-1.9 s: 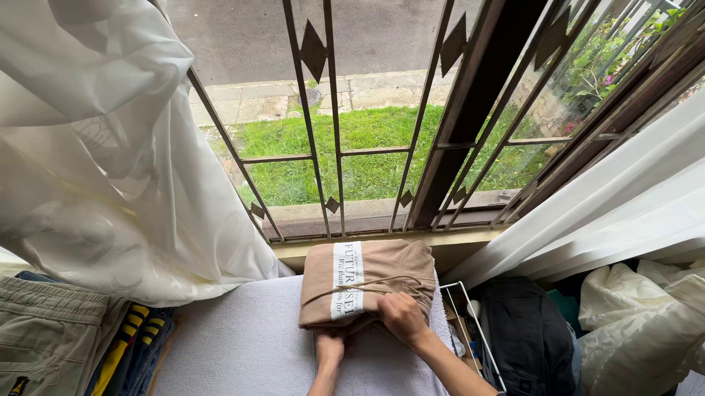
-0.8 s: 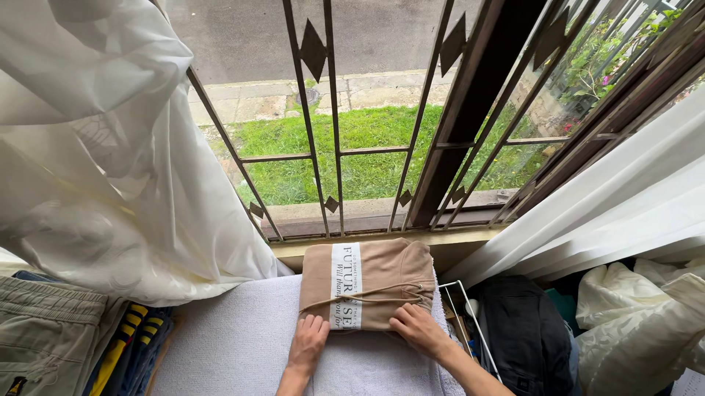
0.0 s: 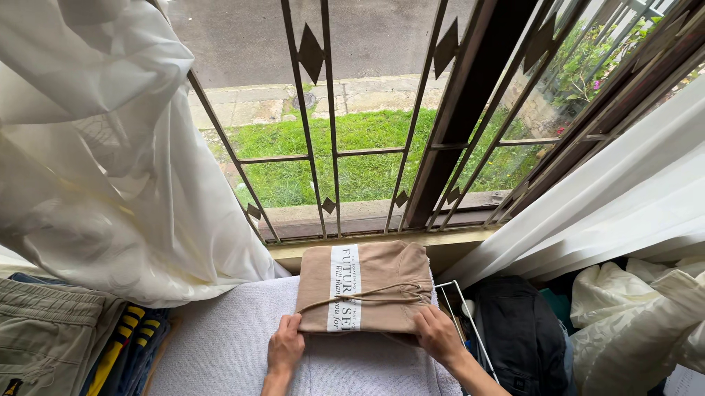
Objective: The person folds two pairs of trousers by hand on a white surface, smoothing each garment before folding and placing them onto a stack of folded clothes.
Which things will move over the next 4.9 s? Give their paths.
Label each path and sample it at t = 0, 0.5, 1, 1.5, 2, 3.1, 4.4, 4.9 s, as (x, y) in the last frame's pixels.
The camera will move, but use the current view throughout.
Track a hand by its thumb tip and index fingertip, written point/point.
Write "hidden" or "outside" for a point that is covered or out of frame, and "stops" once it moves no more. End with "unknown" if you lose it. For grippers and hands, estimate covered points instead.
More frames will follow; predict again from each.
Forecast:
folded tan hoodie with white text print: (363, 288) (363, 299) (363, 299) (362, 305) (364, 307) (365, 302) (365, 302) (366, 307)
left hand: (295, 327)/(302, 313) (292, 333)/(299, 327) (303, 276)/(300, 278) (295, 286)/(301, 303) (311, 274)/(305, 267) (356, 324)/(347, 301) (300, 338)/(304, 329) (306, 360)/(303, 347)
right hand: (419, 315)/(416, 320) (412, 355)/(412, 342) (421, 267)/(428, 276) (418, 259)/(417, 277) (381, 264)/(389, 255) (384, 311)/(379, 288) (425, 325)/(421, 327) (426, 365)/(430, 346)

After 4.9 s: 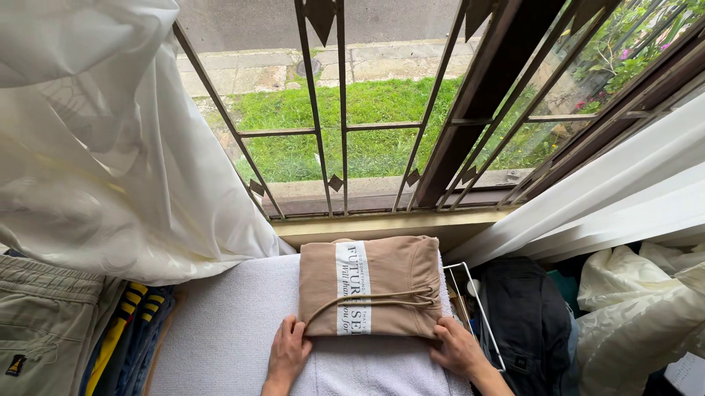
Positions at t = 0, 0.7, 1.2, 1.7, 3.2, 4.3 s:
folded tan hoodie with white text print: (369, 287) (369, 277) (368, 278) (372, 276) (391, 300) (381, 342)
left hand: (309, 336)/(305, 324) (300, 318)/(300, 310) (294, 319)/(295, 321) (296, 324)/(300, 326) (355, 304)/(337, 253) (357, 322)/(350, 295)
right hand: (428, 345)/(433, 328) (437, 318)/(440, 325) (406, 318)/(404, 325) (402, 285)/(405, 288) (428, 292)/(422, 269) (384, 371)/(365, 288)

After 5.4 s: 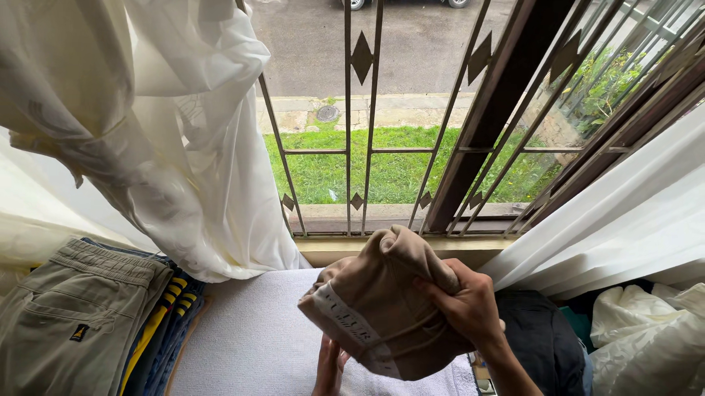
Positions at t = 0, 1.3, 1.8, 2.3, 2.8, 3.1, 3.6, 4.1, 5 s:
left hand: (337, 332)/(335, 313) (332, 302)/(324, 306) (335, 291)/(327, 299) (372, 293)/(364, 277) (391, 299)/(377, 272) (375, 289)/(351, 266) (331, 264)/(333, 267) (331, 265)/(333, 274) (335, 261)/(335, 254)
right hand: (418, 281)/(427, 271) (438, 282)/(438, 294) (437, 272)/(443, 273) (409, 274)/(414, 257) (396, 286)/(408, 260) (398, 275)/(416, 261) (427, 252)/(425, 252) (429, 260)/(435, 263) (429, 256)/(435, 248)

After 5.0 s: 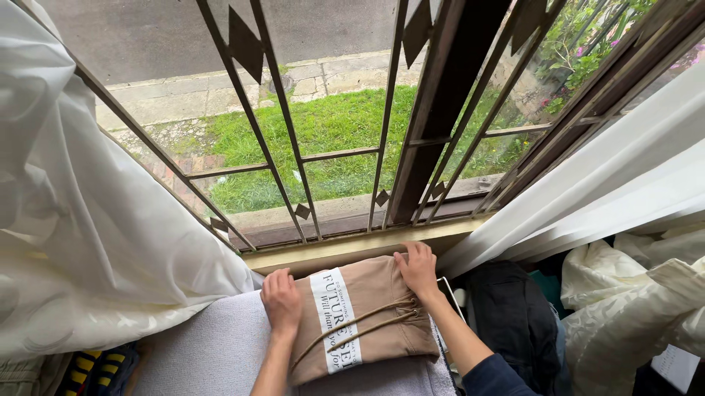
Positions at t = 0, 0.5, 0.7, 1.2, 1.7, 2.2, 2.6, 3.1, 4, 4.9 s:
folded tan hoodie with white text print: (359, 317) (353, 316) (352, 318) (353, 312) (351, 313) (354, 317) (351, 318) (352, 323) (338, 332) outside
left hand: (292, 277)/(291, 268) (356, 307)/(344, 284) (355, 306)/(339, 282) (294, 312)/(278, 304) (292, 306)/(289, 314) (295, 312)/(293, 310) (289, 320)/(293, 318) (284, 337)/(289, 325) (254, 366)/(279, 347) outside
right hand: (395, 253)/(400, 242) (357, 291)/(366, 264) (355, 290)/(369, 263) (415, 277)/(422, 273) (400, 277)/(409, 282) (400, 280)/(401, 283) (403, 272)/(403, 280) (402, 270)/(405, 280) (377, 257)/(372, 264) (176, 296)/(183, 314)

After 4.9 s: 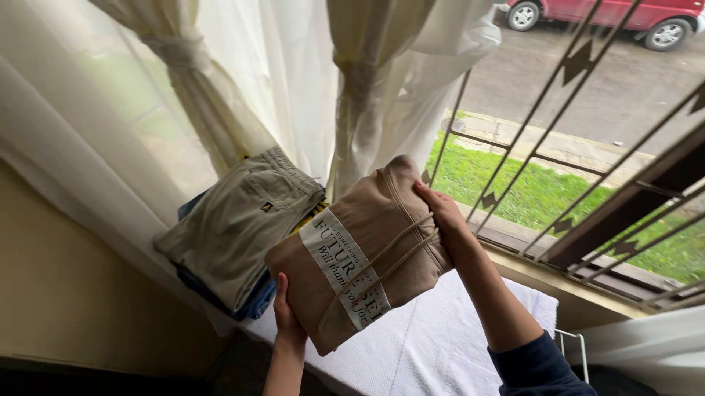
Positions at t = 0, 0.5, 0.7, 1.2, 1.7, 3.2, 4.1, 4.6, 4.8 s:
folded tan hoodie with white text print: (359, 251) (272, 221) (246, 206) (226, 203) (249, 211) (241, 210) (234, 203) (252, 200) (252, 200)
left hand: (283, 271)/(309, 260) (184, 259)/(217, 240) (150, 238)/(184, 228) (144, 239)/(182, 233) (182, 245)/(195, 242) (253, 222)/(218, 208) (247, 225)/(222, 209) (283, 246)/(284, 238) (314, 258)/(316, 250)
right hand: (414, 183)/(405, 198) (320, 130)/(313, 145) (290, 113)/(290, 133) (245, 117)/(251, 139) (277, 133)/(284, 154) (251, 194)/(245, 168) (263, 185)/(259, 165) (353, 207)/(348, 201) (389, 228)/(383, 222)

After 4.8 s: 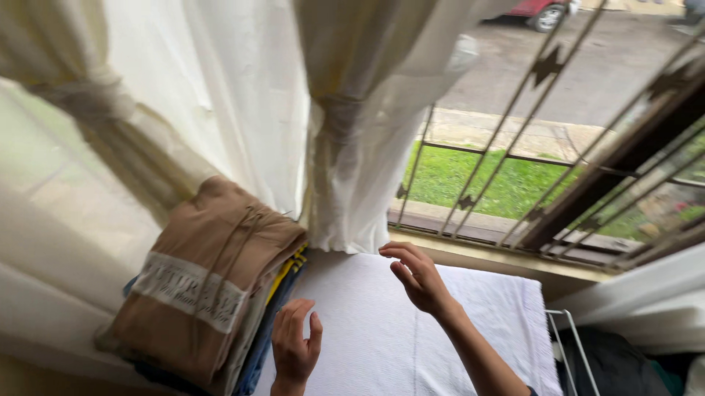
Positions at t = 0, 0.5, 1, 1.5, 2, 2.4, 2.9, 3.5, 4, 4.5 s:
dark grey trousers: (611, 366) (611, 366) (611, 366) (611, 366) (611, 366) (611, 366) (611, 366) (611, 366) outside outside
left hand: (314, 311)/(314, 302) (381, 323)/(383, 316) (416, 346)/(417, 339) (443, 363)/(449, 362) (455, 365)/(459, 363) (469, 370)/(473, 369) (474, 374)/(477, 373) (425, 375)/(432, 376) (395, 383)/(401, 383) (449, 387)/(455, 390)
right hand: (392, 262)/(380, 253) (480, 300)/(462, 292) (538, 353)/(517, 347) (568, 391)/(549, 385) outside outside outside outside outside outside

